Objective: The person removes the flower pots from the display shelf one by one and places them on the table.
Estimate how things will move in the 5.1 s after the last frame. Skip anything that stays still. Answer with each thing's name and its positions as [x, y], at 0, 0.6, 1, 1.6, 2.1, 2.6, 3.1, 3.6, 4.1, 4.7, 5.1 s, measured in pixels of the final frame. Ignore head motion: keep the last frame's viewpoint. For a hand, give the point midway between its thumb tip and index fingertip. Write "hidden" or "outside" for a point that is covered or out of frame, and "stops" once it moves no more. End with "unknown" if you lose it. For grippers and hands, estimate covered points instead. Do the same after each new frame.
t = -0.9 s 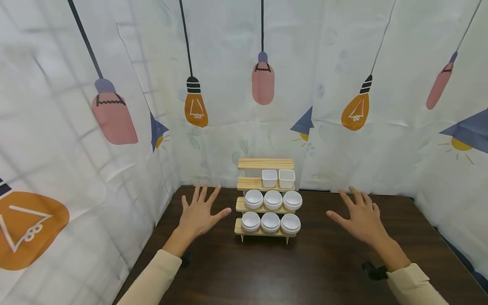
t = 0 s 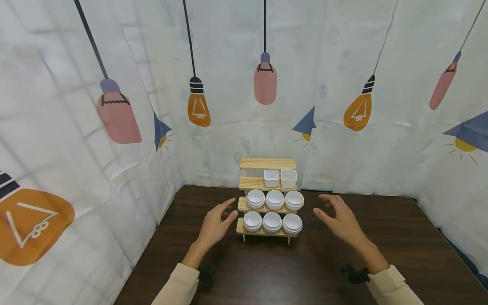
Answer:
small white square flower pot: [289, 178] [289, 178] [289, 178] [289, 178] [289, 178] [288, 177] [288, 177] [288, 177] [291, 178] [306, 179] [315, 185]
right hand: [311, 204] [303, 199] [298, 193] [293, 182] [287, 176] [284, 175] [282, 175] [282, 174] [284, 175] [301, 177] [310, 183]

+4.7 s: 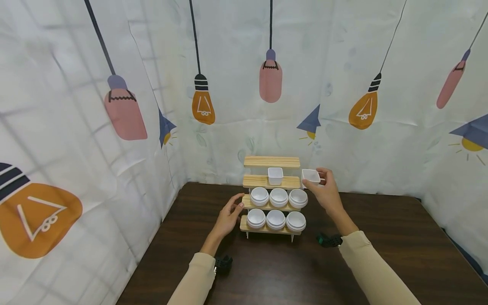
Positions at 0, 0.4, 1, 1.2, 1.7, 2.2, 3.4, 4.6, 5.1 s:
small white square flower pot: [310, 177] [319, 184] [326, 191] [328, 193] [331, 197] [331, 199] [329, 199] [325, 196] [324, 197]
right hand: [305, 175] [314, 181] [322, 188] [323, 191] [327, 196] [327, 197] [325, 197] [319, 196] [319, 196]

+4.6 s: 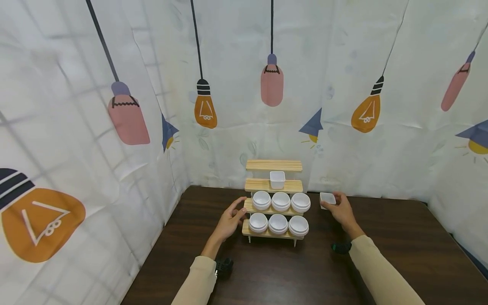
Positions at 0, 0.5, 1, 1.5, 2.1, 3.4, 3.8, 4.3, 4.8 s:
right hand: [322, 199] [322, 200] [321, 199] [321, 199] [321, 200] [326, 203] [330, 205] [332, 202] [320, 192]

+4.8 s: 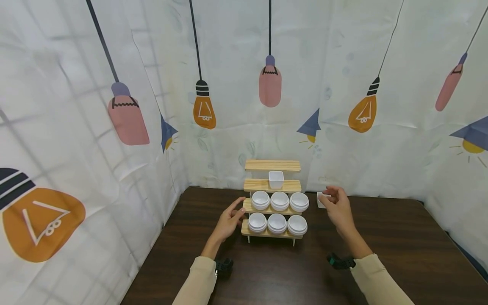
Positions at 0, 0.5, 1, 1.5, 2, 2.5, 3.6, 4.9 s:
right hand: [318, 192] [309, 186] [297, 178] [287, 176] [279, 176] [275, 176] [269, 177] [269, 178]

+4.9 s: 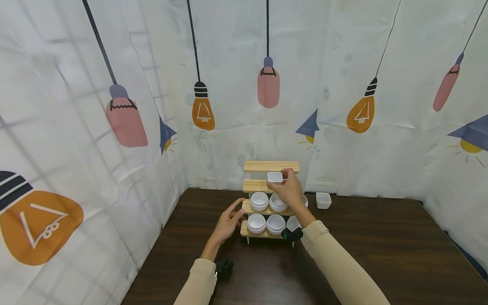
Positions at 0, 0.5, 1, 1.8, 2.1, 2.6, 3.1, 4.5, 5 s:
small white square flower pot: [274, 180] [275, 179] [277, 178] [283, 179] [285, 180] [290, 181] [295, 182] [313, 187] [318, 191]
right hand: [267, 178] [267, 179] [269, 177] [275, 178] [277, 178] [283, 180] [288, 180] [306, 186] [311, 191]

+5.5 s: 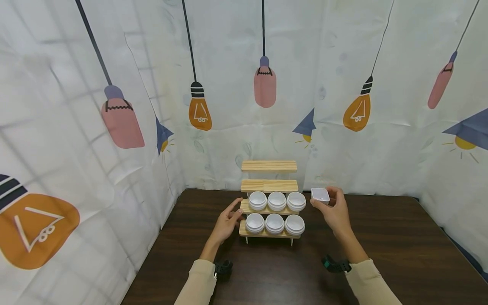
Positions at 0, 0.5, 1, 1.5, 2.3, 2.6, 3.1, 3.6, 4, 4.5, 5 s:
small white square flower pot: [320, 197] [324, 202] [327, 207] [331, 210] [336, 212] [337, 212] [339, 211] [340, 208] [340, 205] stops
right hand: [314, 196] [318, 202] [322, 206] [326, 210] [331, 212] [333, 212] [335, 212] [336, 207] [336, 206] stops

